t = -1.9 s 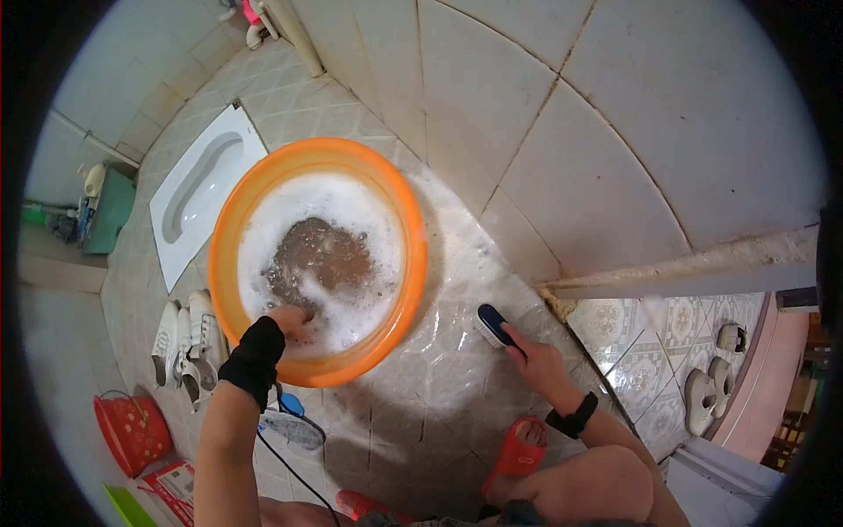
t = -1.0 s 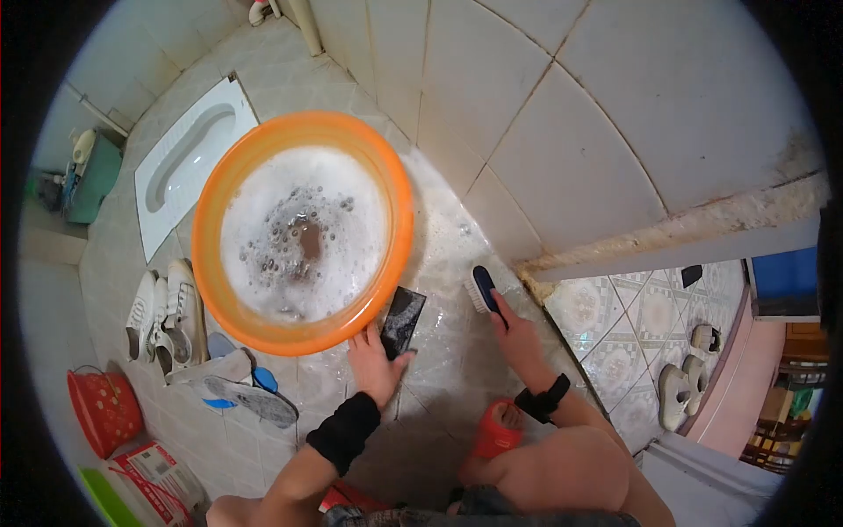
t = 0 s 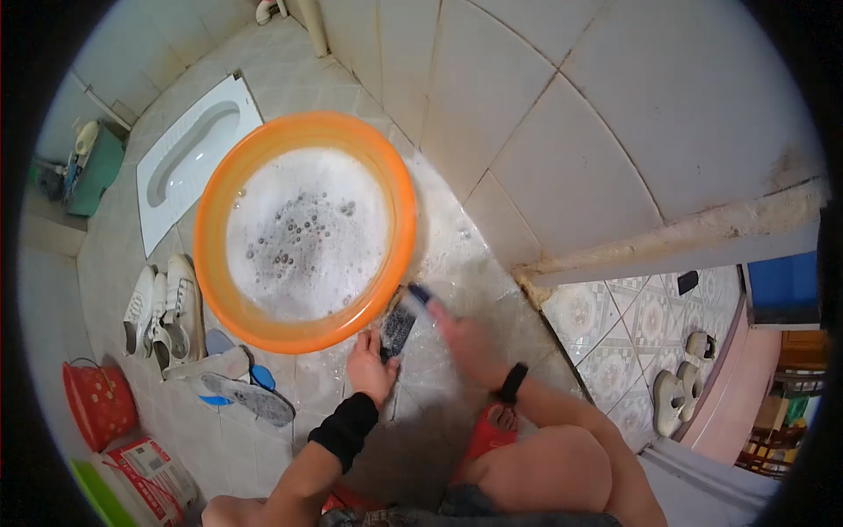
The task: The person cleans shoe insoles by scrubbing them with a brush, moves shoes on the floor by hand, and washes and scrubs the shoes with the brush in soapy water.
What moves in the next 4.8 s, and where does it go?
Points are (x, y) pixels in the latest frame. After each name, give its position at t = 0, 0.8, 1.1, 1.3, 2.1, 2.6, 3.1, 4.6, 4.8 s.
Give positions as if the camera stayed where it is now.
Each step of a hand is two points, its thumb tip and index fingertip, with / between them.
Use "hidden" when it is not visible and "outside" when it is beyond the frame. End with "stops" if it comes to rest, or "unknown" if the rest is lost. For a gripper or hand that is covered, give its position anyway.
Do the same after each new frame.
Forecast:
blue scrub brush: (421, 302) (455, 301) (427, 275) (399, 328) (470, 294) (430, 299) (409, 346) (468, 275) (444, 307)
black half insole: (396, 331) (399, 318) (399, 321) (402, 315) (389, 327) (404, 345) (407, 350) (452, 277) (442, 289)
left hand: (395, 360)/(376, 330) (406, 359)/(399, 334) (404, 365)/(401, 344) (405, 368)/(401, 347) (396, 354)/(372, 320) (402, 361)/(403, 355) (403, 362)/(404, 361) (404, 339)/(400, 326) (413, 315)/(416, 293)
right hand: (442, 338)/(432, 316) (469, 328)/(466, 303) (443, 308)/(430, 285) (431, 334)/(412, 314) (480, 319)/(479, 294) (445, 327)/(434, 300) (439, 361)/(420, 345) (477, 310)/(473, 283) (471, 331)/(457, 309)

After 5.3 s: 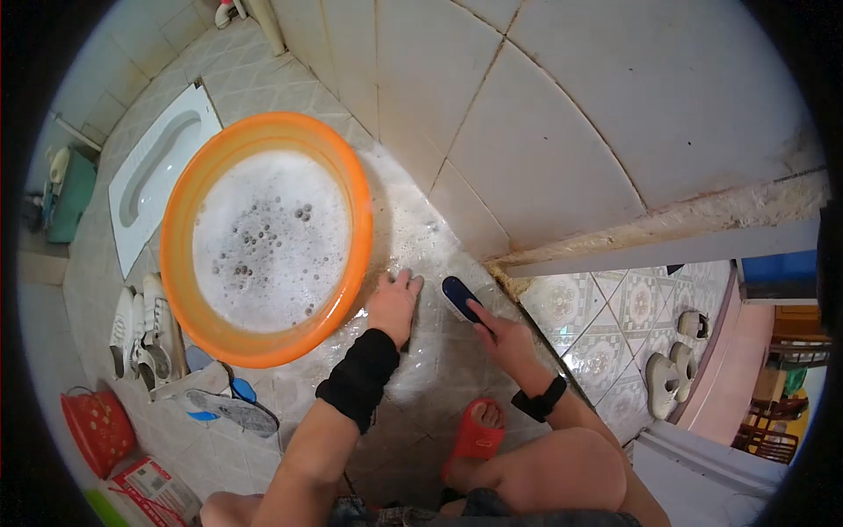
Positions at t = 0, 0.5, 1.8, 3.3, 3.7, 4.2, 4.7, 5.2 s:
blue scrub brush: (462, 299) (378, 343) (436, 283) (444, 286) (305, 266) (314, 225) (282, 315) (253, 296)
black half insole: (412, 310) (394, 317) (336, 385) (262, 412) stops
orange plastic basin: (267, 240) (267, 240) (267, 240) (254, 242) (245, 270) (244, 300) (244, 299) (268, 283)
left hand: (406, 306)/(420, 276) (368, 335)/(369, 327) (312, 377)/(316, 374) (277, 355)/(288, 336) (278, 380)/(282, 374) (266, 403)/(268, 397) (266, 405)/(269, 402) (286, 391)/(289, 384)
right hand: (479, 328)/(474, 299) (417, 364)/(399, 341) (449, 309)/(447, 283) (455, 318)/(463, 279) (339, 297)/(351, 279) (320, 248)/(325, 246) (274, 313)/(278, 304) (270, 316)/(268, 293)

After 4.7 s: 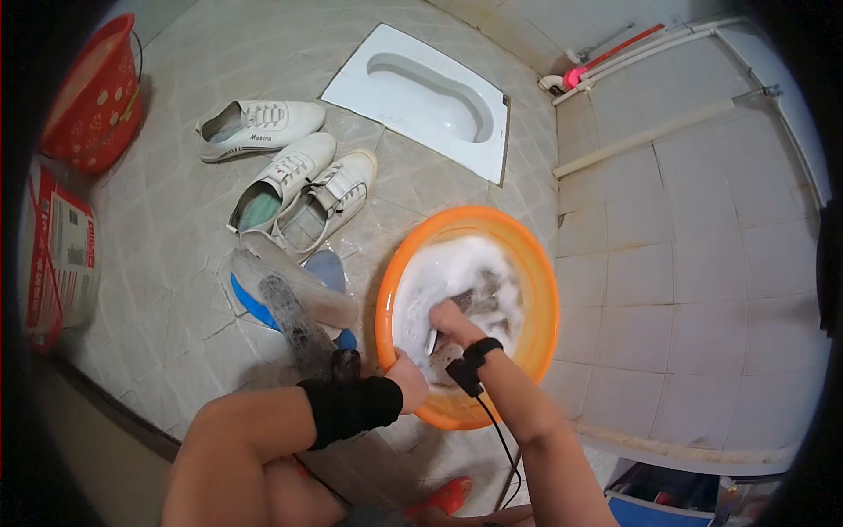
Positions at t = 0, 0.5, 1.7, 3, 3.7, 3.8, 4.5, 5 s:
blue scrub brush: (436, 335) (447, 326) (444, 401) (496, 398) (493, 403) (484, 405) (443, 400) (469, 400)
beige and white insole: (303, 283) (303, 283) (303, 283) (304, 289) (270, 311) (277, 301) (295, 319) (313, 315)
left hand: (409, 394)/(403, 391) (416, 392)/(411, 386) (389, 342)/(388, 343) (317, 313)/(328, 297) (305, 319)/(300, 319) (309, 310)/(304, 311) (291, 254)/(289, 251) (294, 258)/(293, 254)
right hand: (433, 327)/(438, 324) (477, 348)/(480, 331) (464, 380)/(469, 364) (461, 359)/(466, 346) stops

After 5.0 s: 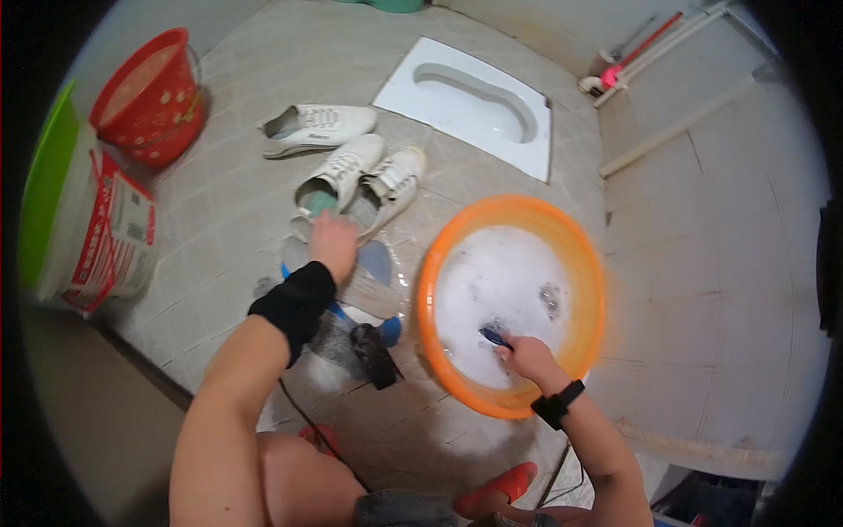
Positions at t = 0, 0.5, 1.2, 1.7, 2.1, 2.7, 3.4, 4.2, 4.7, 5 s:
blue scrub brush: (495, 339) (487, 271) stops
black half insole: (375, 356) (375, 356) (375, 356) (375, 356) (384, 365) (304, 335) (310, 327) stops
orange plastic basin: (511, 306) (511, 306) (511, 306) (511, 306) (510, 305) (510, 305) (511, 306) (513, 300) (513, 287) (514, 276)
speckled gray insole: (323, 336) (323, 336) (323, 336) (323, 336) (323, 336) (216, 311) (227, 314) stops
beige and white insole: (356, 283) (356, 283) (356, 283) (342, 262) (340, 262) (238, 254) (244, 236) stops
gray insole with blue edge: (296, 263) (296, 263) (296, 263) (296, 263) (313, 277) (217, 272) (244, 280) stops
blue-gray insole with blue heel: (375, 265) (375, 265) (375, 265) (383, 263) (378, 265) (268, 268) (277, 241) stops
white velcro sneaker: (386, 192) (386, 192) (386, 192) (386, 192) (386, 192) (386, 192) (352, 210) (338, 213) stops
white sneaker with green lining: (339, 178) (339, 178) (339, 178) (339, 178) (339, 178) (339, 178) (326, 178) (316, 178) stops
left hand: (348, 239)/(347, 236) (456, 330)/(458, 289) (444, 328)/(438, 305) (412, 308)/(398, 262) (368, 356)/(400, 306) (279, 303)/(262, 299) (316, 250)/(313, 253) (358, 256)/(347, 250) (452, 290)/(469, 265) (456, 335)/(453, 334)
right hand: (502, 348)/(507, 337) (513, 290)/(520, 298) (503, 363)/(495, 354) (547, 380)/(531, 360) (531, 415)/(520, 383) (538, 410)/(525, 388) (535, 411)/(522, 385) (540, 403)/(525, 377) (544, 381)/(533, 362) (548, 368)/(539, 355)

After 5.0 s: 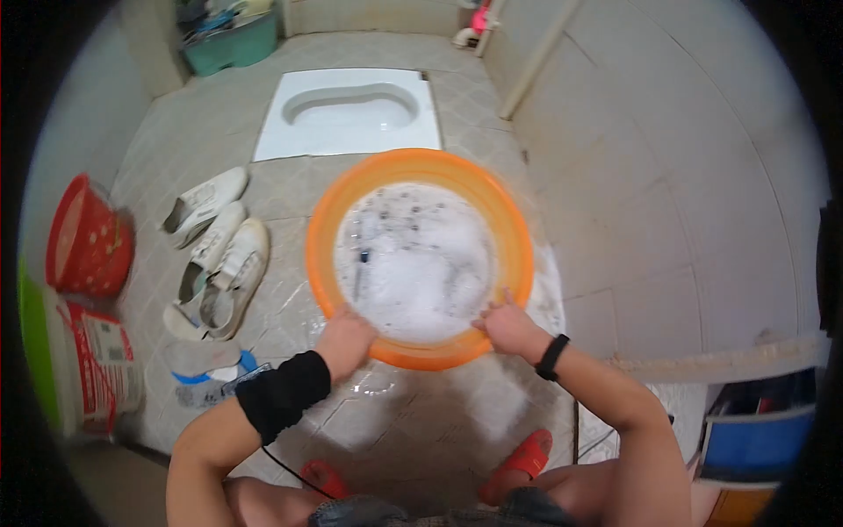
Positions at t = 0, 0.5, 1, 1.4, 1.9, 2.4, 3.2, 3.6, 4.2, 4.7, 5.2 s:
orange plastic basin: (419, 258) (407, 255) (393, 249) (405, 251) (399, 251) (384, 240) (377, 284) (361, 291) (382, 290) (390, 275) (400, 277)
black half insole: hidden (667, 424) (667, 424) (667, 424) (667, 424) (667, 424) (668, 424) (662, 423) (641, 414) (630, 414) (630, 414)
beige lace-up sneaker: hidden hidden (617, 514) (617, 514) (617, 514) (617, 514) (617, 514) (617, 514) (617, 514) (613, 504) (624, 492)
beige lace-up sneaker: hidden hidden (634, 510) (634, 510) (634, 510) (634, 510) (634, 510) (634, 510) (634, 510) (634, 509) (632, 468)
left hand: (366, 342)/(364, 342) (351, 336)/(362, 332) (349, 360)/(357, 336) (408, 371)/(401, 352) (402, 347)/(395, 344) (371, 350)/(366, 336) (442, 336)/(441, 326) (432, 336)/(431, 323) (443, 337)/(444, 327) (445, 337)/(449, 324) (456, 340)/(458, 326)
right hand: (495, 337)/(481, 326) (581, 394)/(578, 382) (612, 476)/(615, 471) (609, 461)/(611, 455) (619, 510)/(626, 504) (643, 470)/(645, 466) (660, 421)/(666, 420) (657, 424)/(661, 421) (644, 422)/(648, 420) (634, 500)/(634, 507) (631, 462)/(632, 462)

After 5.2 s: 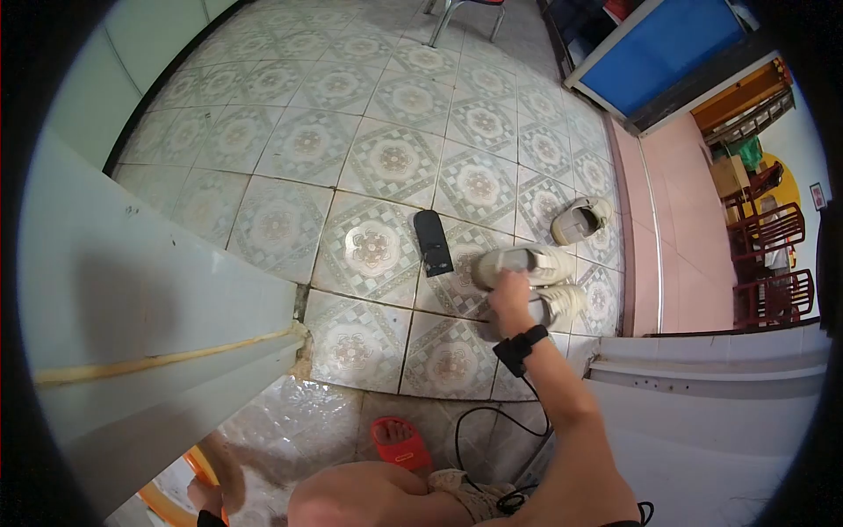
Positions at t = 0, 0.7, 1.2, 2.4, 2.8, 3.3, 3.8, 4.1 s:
orange plastic basin: (179, 487) (187, 499) (195, 512) (174, 466) stops
beige lace-up sneaker: (543, 307) (395, 307) (395, 307) (395, 307) (395, 307) (395, 307) (395, 307) hidden
beige lace-up sneaker: (522, 267) (408, 250) (408, 250) hidden hidden hidden hidden hidden
beige velcro sneaker: (580, 220) (578, 220) (517, 240) (169, 505) (160, 467) (165, 455) (173, 454) (177, 450)
left hand: (213, 485)/(205, 476) (212, 486)/(205, 479) (212, 485)/(204, 481) (158, 480)/(171, 479) (172, 477)/(153, 468) (168, 483)/(167, 476) (170, 484)/(170, 477) (172, 483)/(174, 477)
right hand: (498, 288)/(500, 283) (557, 232)/(569, 227) (478, 264)/(489, 266) outside (185, 512)/(183, 507) (197, 493)/(165, 470) (198, 490)/(179, 465) (207, 493)/(182, 468)

